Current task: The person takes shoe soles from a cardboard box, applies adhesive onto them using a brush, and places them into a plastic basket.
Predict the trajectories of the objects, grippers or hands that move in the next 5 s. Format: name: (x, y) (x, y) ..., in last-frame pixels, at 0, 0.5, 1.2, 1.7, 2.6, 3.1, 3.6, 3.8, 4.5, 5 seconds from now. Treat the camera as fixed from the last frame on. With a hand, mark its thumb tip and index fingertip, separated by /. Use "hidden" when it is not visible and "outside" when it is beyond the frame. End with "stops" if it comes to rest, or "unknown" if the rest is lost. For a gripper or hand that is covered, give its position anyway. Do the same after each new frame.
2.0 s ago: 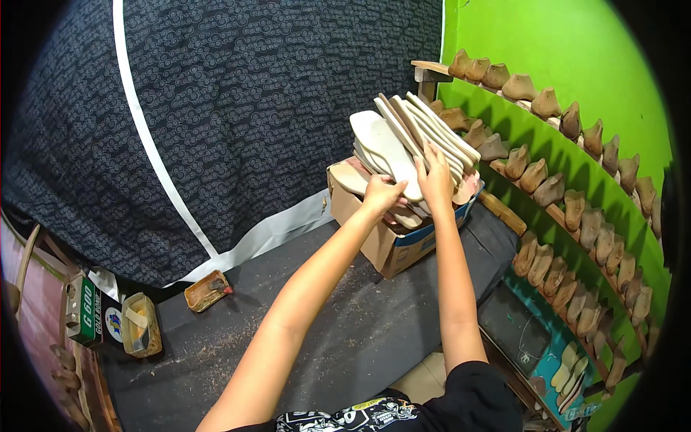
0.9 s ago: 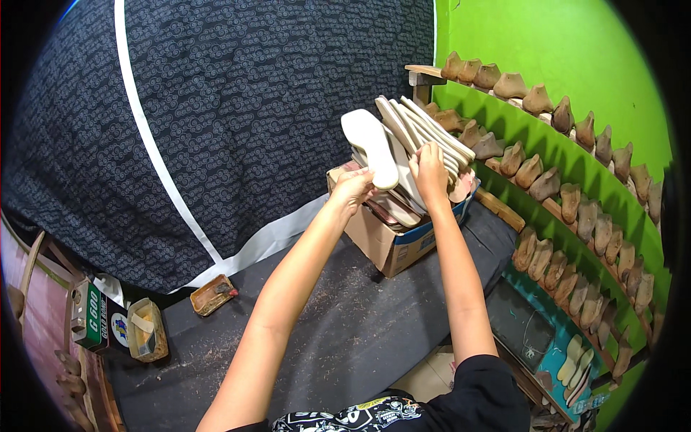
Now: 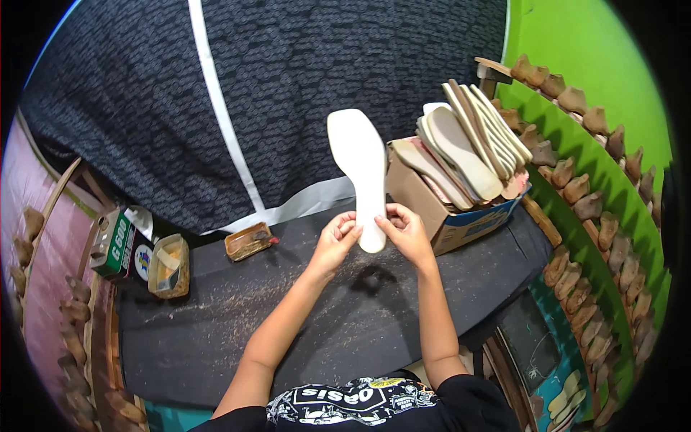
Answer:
white and tan shoe sole: (364, 175) (289, 252) (281, 305) stops
glue brush with red handle tip: (265, 239) (265, 239) (265, 239) (264, 238) (268, 232) (278, 257) (256, 307) (257, 309) (256, 310) (272, 304)
left hand: (361, 226)/(361, 216) (231, 266)/(260, 265) (235, 293)/(247, 295) (239, 299)/(248, 301) stops
right hand: (380, 218)/(380, 213) (336, 267)/(335, 260) (307, 287)/(315, 287) (269, 244)/(278, 233) (281, 227)/(282, 223) (304, 245)/(298, 244) (277, 301)/(274, 296) (276, 306)/(274, 301) (274, 311)/(276, 294) (292, 296)/(300, 287)

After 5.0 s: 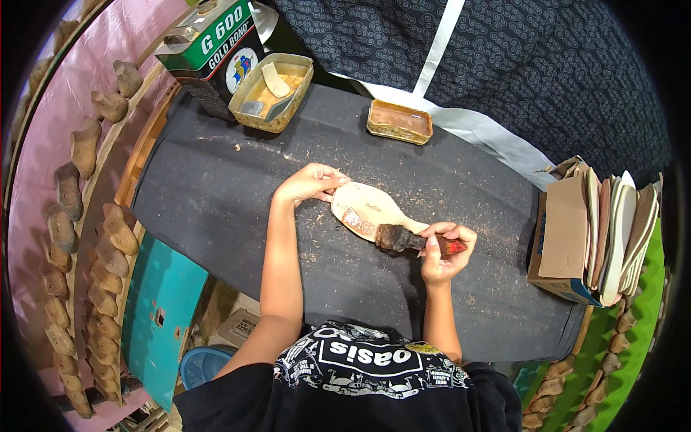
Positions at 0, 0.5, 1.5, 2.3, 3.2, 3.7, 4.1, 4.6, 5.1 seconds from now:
glue brush with red handle tip: (421, 242) (397, 243) (432, 236) (422, 239) (454, 234) (424, 219) (432, 216) (445, 226) (419, 219)
right hand: (430, 234)/(448, 234) (405, 237)/(422, 236) (450, 227)/(461, 226) (440, 231)/(449, 230) (473, 227)/(480, 226) (438, 213)/(446, 213) (451, 214)/(460, 214) (451, 219)/(463, 216) (433, 212)/(445, 211)

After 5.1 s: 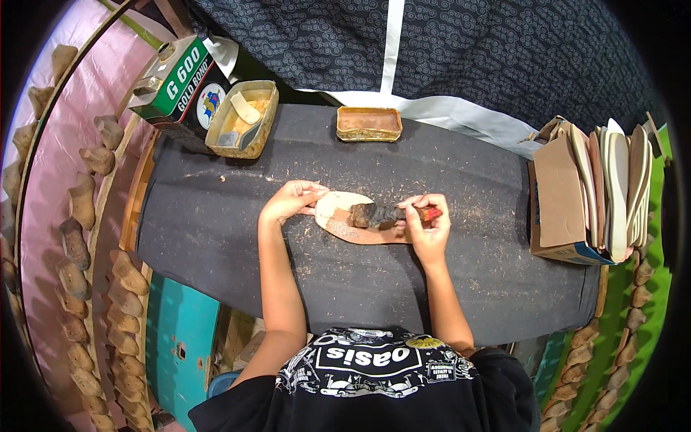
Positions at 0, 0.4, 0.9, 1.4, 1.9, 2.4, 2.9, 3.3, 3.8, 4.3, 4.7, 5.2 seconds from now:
white and tan shoe sole: (376, 224) (376, 224) (376, 224) (376, 224) (376, 224) (369, 213) (362, 199) (379, 198) stops
glue brush with red handle tip: (396, 215) (439, 218) (383, 208) (402, 200) (433, 186) (403, 123) (424, 132) (404, 181) (395, 180) (404, 177) (417, 182) (417, 189)
left hand: (325, 191)/(329, 194) (324, 192)/(328, 194) (324, 192)/(328, 194) (325, 193)/(328, 195) (325, 190)/(327, 186) (315, 175)/(319, 173) (311, 164)/(317, 164) (332, 164)/(338, 164) (328, 164)/(329, 160) stops
right hand: (413, 206)/(425, 202) (456, 203)/(463, 203) (395, 208)/(412, 200) (423, 197)/(436, 194) (451, 176)/(463, 175) (411, 118)/(423, 117) (441, 134)/(452, 134) (428, 180)/(438, 179) (410, 181)/(422, 175) (424, 178)/(435, 175) (432, 178)/(443, 178) (434, 184)/(445, 183)

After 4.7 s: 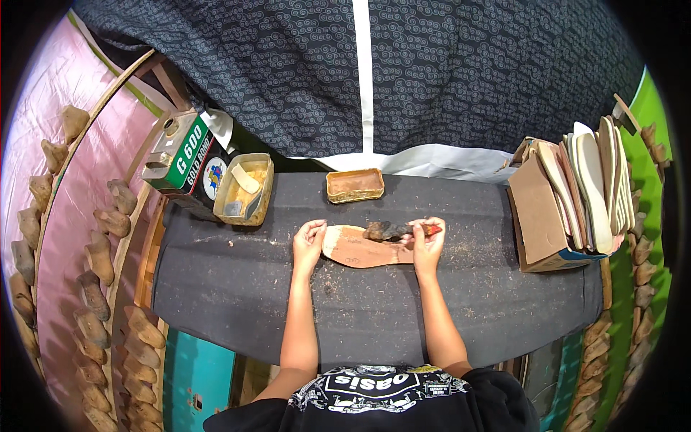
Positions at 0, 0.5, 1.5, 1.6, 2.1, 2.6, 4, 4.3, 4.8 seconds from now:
white and tan shoe sole: (374, 249) (375, 250) (358, 292) (355, 292) (346, 288) stops
glue brush with red handle tip: (403, 230) (404, 236) (429, 270) (402, 269) (423, 263) (427, 248) (408, 242) (416, 265) (405, 264)
left hand: (324, 226)/(324, 221) (327, 226)/(326, 221) (309, 270)/(311, 266) (304, 269)/(307, 265) (297, 267)/(300, 264) (296, 269)/(298, 265) (294, 270)/(292, 263) stops
right hand: (416, 224)/(426, 222) (418, 230)/(428, 227) (450, 258)/(459, 253) (421, 258)/(432, 251) (435, 252)/(446, 245) (436, 230)/(444, 224) (432, 225)/(437, 221) (438, 253)/(443, 249) (428, 252)/(434, 246)

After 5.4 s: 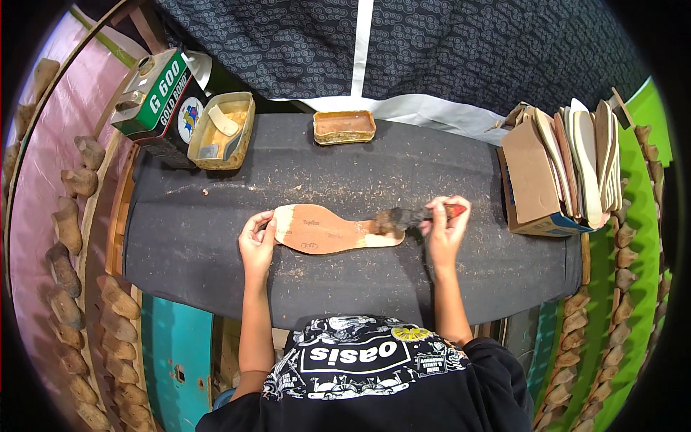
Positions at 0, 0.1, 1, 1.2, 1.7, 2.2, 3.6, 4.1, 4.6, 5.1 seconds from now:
glue brush with red handle tip: (420, 216) (398, 219) (414, 233) (423, 232) (426, 237) (422, 235) (438, 216) (438, 217) (404, 132) (383, 126)
right hand: (438, 205)/(449, 200) (421, 209)/(432, 203) (428, 223)/(440, 217) (436, 223)/(447, 217) (442, 225)/(453, 220) (440, 222)/(449, 216) (459, 205)/(465, 202) (461, 202)/(468, 200) (437, 138)/(433, 135) (407, 124)/(406, 121)

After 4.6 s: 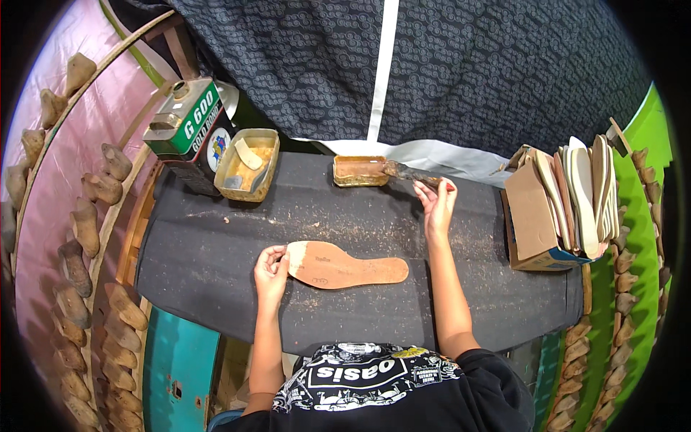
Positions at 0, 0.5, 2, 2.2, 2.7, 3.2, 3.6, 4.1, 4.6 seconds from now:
white and tan shoe sole: (344, 269) (339, 274) outside outside outside outside stops
glue brush with red handle tip: (416, 176) (396, 170) stops
left hand: (287, 256)/(283, 247) (287, 257)/(281, 250) outside outside outside (240, 418)/(241, 416) (241, 413)/(242, 413) (240, 421)/(239, 421) (259, 427)/(251, 424)
right hand: (445, 182)/(442, 179) (418, 169)/(417, 165) outside outside outside (262, 412)/(249, 407) (268, 410)/(250, 407) (266, 411)/(249, 407) (270, 413)/(255, 408)

